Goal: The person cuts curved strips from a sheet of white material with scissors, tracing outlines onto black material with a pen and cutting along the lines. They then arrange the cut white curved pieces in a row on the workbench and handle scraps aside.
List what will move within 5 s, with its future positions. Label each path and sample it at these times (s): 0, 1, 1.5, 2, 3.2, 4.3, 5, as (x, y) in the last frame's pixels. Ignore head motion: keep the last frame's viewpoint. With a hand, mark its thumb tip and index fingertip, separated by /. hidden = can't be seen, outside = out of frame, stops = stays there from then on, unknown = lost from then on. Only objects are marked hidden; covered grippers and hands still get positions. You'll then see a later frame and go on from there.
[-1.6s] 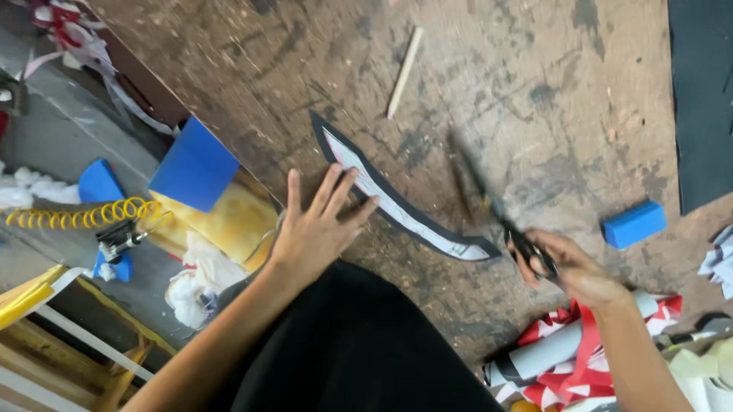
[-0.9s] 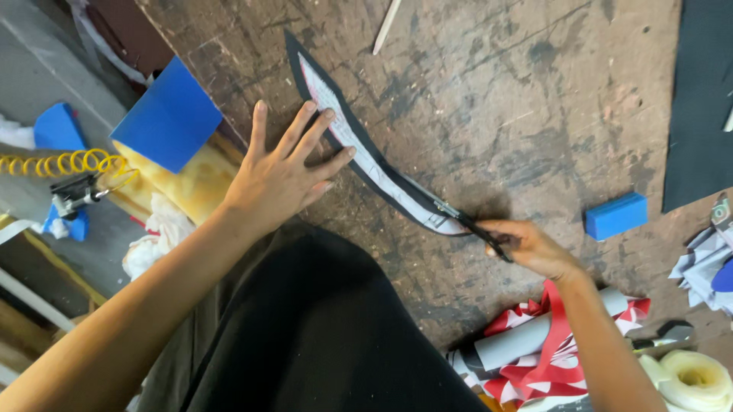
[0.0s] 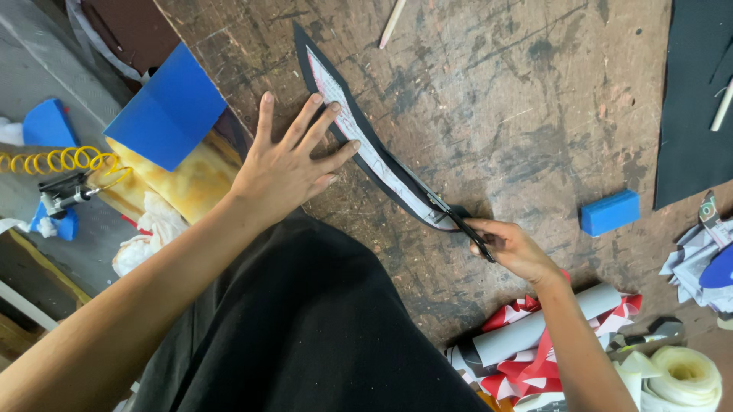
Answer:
black-handled scissors: (444, 208) (434, 196) (428, 200) (422, 199) (401, 188) (400, 179) (562, 178)
curved white paper pattern: (369, 156) (363, 144) (366, 145) (369, 145) (372, 142) (369, 139) (373, 148)
curved black strip: (379, 150) (373, 139) (376, 138) (380, 141) (384, 139) (384, 136) (384, 145)
left hand: (333, 183)/(358, 143) (334, 178)/(358, 140) (335, 180)/(361, 142) (342, 183)/(365, 146) (353, 188)/(374, 152) (352, 188)/(373, 151) (343, 176)/(365, 139)
right hand: (470, 252)/(463, 225) (468, 243)/(454, 216) (450, 245)/(445, 218) (437, 247)/(434, 220) (411, 244)/(409, 222) (409, 233)/(411, 210) (532, 217)/(554, 208)

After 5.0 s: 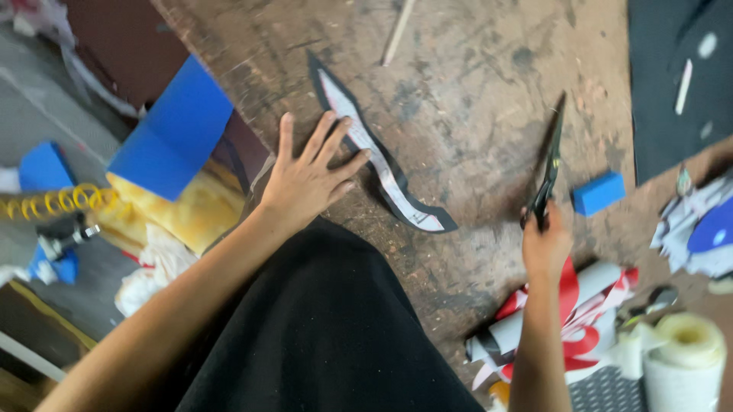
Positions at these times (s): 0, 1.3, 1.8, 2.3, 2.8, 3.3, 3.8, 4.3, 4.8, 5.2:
black-handled scissors: (550, 172) (537, 156) stops
curved white paper pattern: (376, 158) (370, 158) (372, 156) (378, 161) (380, 161) (382, 161) (386, 161) (398, 168) (520, 143) (557, 125)
curved black strip: (386, 154) (367, 144) (368, 143) (373, 148) (374, 149) (376, 149) (379, 148) (388, 154) (404, 180) (410, 189)
pale marking pencil: (399, 31) (399, 31) (399, 31) (399, 31) (399, 31) (399, 31) (399, 31) (399, 31) (399, 31) outside
left hand: (350, 186)/(367, 151) (335, 174)/(352, 139) (334, 175)/(352, 139) (340, 177)/(358, 142) (342, 178)/(362, 142) (341, 177)/(360, 142) (349, 175)/(366, 138) (313, 60)/(337, 31) (351, 129)/(345, 109) (250, 17)/outside
right hand: (527, 211)/(546, 200) (437, 212)/(466, 210) (453, 213)/(459, 217) (458, 213)/(467, 219) (460, 214)/(467, 220) (460, 214)/(469, 222) (474, 218)/(477, 220) (468, 200)/(479, 195) (611, 29)/(656, 7) (382, 24)/(407, 6)

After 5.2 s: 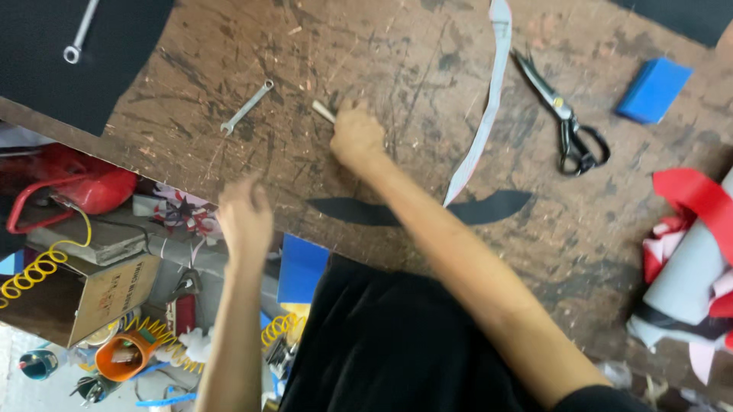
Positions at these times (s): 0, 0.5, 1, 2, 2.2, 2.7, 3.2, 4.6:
curved black strip: (441, 214) (452, 210) (395, 164) (412, 124) (413, 123) (412, 125) (412, 123) (407, 129)
pale marking pencil: (326, 112) (529, 223) (450, 241) (372, 209) (385, 208) (374, 212) (373, 232) (414, 255)
left hand: (262, 189)/(260, 172) (413, 206)/(456, 214) (380, 194)/(415, 157) (346, 204)/(396, 165) (345, 204)/(395, 166) (347, 205)/(397, 165) (349, 209)/(404, 161) (334, 221)/(392, 176)
right hand: (342, 125)/(350, 102) (526, 224)/(522, 213) (427, 244)/(427, 234) (368, 202)/(370, 195) (375, 200)/(376, 192) (372, 202)/(374, 197) (372, 218)/(369, 215) (414, 247)/(413, 236)

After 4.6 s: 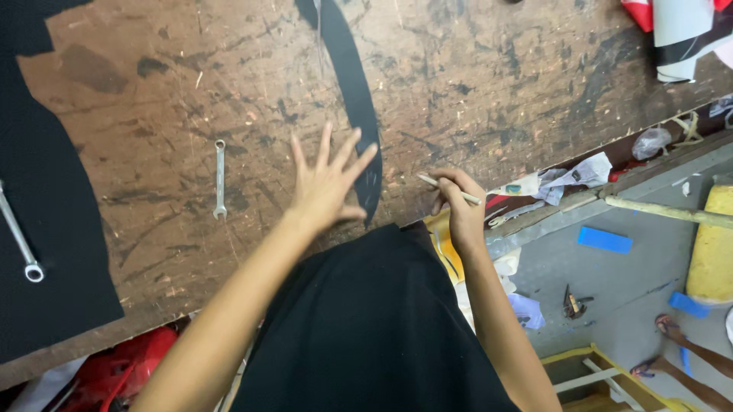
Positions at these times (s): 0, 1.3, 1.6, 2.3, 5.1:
curved white paper pattern: (318, 17) (318, 17) (318, 17) (322, 82) outside
curved black strip: (357, 97) outside outside outside hidden
pale marking pencil: (449, 190) (421, 162) (400, 153) (344, 128) outside
left hand: (362, 223)/(374, 148) outside outside (338, 152)/(300, 90) unknown
right hand: (442, 185)/(433, 178) (421, 146)/(425, 134) (384, 102)/(406, 54) (328, 132)/(340, 125) outside

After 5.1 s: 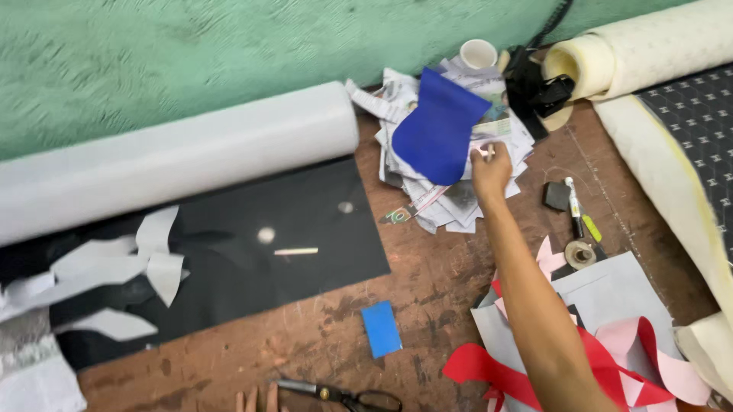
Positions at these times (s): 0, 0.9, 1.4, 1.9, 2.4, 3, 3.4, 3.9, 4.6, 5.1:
pale marking pencil: (490, 152) outside outside hidden hidden outside stops
right hand: (472, 147)/(482, 146) outside outside outside unknown

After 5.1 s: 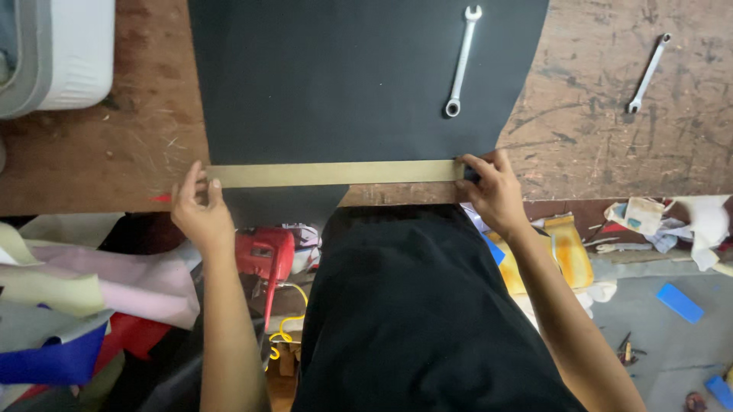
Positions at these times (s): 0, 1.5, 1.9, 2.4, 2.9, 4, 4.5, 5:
pale marking pencil: outside outside outside outside outside (389, 171) (269, 182) (352, 180)
straight tan cardboard strip: (334, 173) (333, 173) (332, 172) (326, 168) hidden (311, 166) (321, 173) (327, 167)
left hand: (216, 183)/(195, 162) (218, 182)/(209, 176) (217, 180)/(210, 176) (204, 179)/(197, 174) unknown
right hand: (460, 184)/(463, 158) (463, 183)/(468, 159) (459, 184)/(465, 158) (497, 166)/(501, 152) (613, 64)/(621, 57) (405, 185)/(368, 151) (286, 187)/(261, 176) (365, 189)/(353, 174)

